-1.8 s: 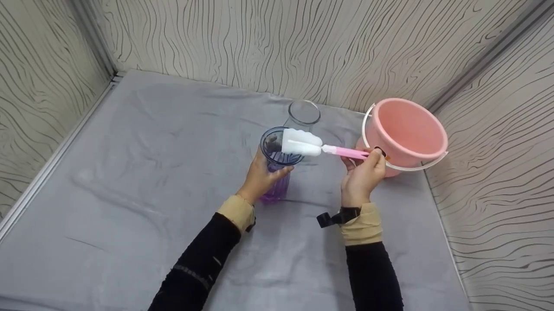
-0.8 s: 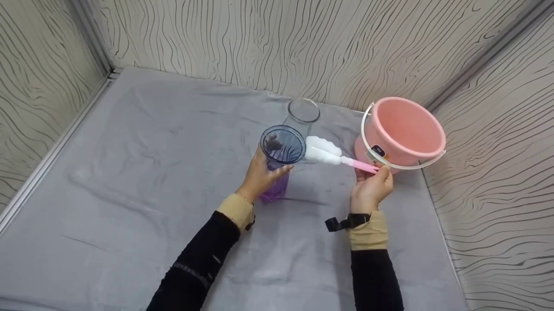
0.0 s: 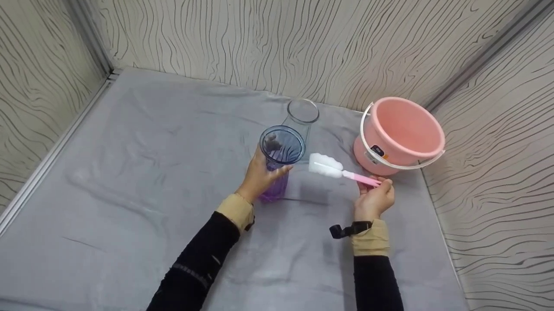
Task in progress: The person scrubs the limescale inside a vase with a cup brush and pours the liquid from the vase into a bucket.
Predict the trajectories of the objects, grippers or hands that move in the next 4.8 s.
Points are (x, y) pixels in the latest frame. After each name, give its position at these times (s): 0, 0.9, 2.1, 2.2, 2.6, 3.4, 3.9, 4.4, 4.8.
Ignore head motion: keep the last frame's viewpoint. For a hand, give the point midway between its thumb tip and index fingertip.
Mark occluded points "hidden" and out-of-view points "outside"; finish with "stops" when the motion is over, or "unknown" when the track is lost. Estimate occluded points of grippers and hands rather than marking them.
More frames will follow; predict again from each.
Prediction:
pink-handled sponge cup brush: (348, 175) (363, 188) (371, 195) (371, 196) stops
right hand: (390, 185) (405, 203) (405, 209) (405, 211) (395, 215) (395, 219) (391, 217) (378, 209) (362, 203)

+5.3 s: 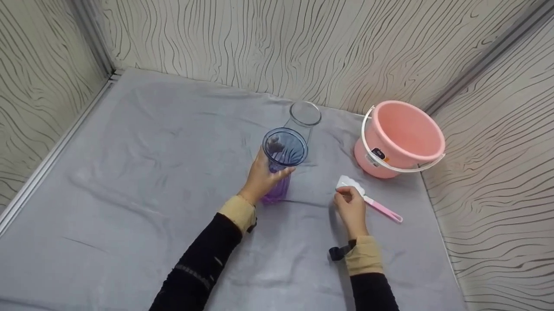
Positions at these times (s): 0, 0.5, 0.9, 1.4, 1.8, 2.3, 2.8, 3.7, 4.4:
blue and purple glass vase: (280, 169) (280, 169) (279, 169) (279, 169) (280, 170) (278, 169) (277, 168) (298, 171) (322, 160)
left hand: (292, 161) (292, 161) (291, 161) (291, 162) (290, 164) (280, 177) (275, 187) (294, 192) (312, 187)
right hand: (343, 200) (318, 187) (303, 177) (290, 187) (289, 188) (288, 187) (287, 186) (306, 190) (324, 187)

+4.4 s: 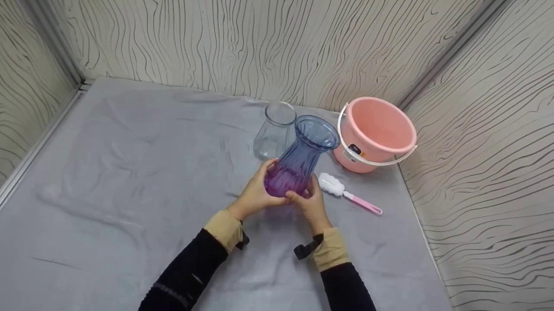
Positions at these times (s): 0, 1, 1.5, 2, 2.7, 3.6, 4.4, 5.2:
blue and purple glass vase: (299, 159) (328, 143) (335, 136) (339, 134) (343, 134) (349, 128) (353, 127) (358, 124)
left hand: (291, 186) (309, 166) (314, 156) (318, 150) (326, 146) (336, 136) (341, 133) (350, 129)
right hand: (303, 185) (328, 166) (333, 157) (338, 155) (341, 153) (347, 145) (350, 142) (354, 141)

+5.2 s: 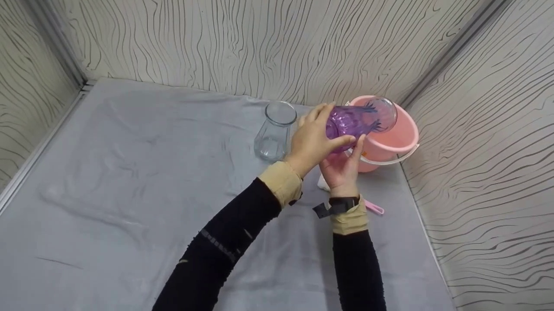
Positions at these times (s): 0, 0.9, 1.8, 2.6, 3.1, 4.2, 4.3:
blue and purple glass vase: (358, 123) (368, 124) (366, 126) (366, 131) (359, 131) (340, 134) hidden
left hand: (350, 128) (371, 131) (371, 133) (360, 139) (346, 142) (309, 160) unknown
right hand: (355, 140) (368, 138) (368, 141) (361, 145) (354, 145) (335, 154) unknown

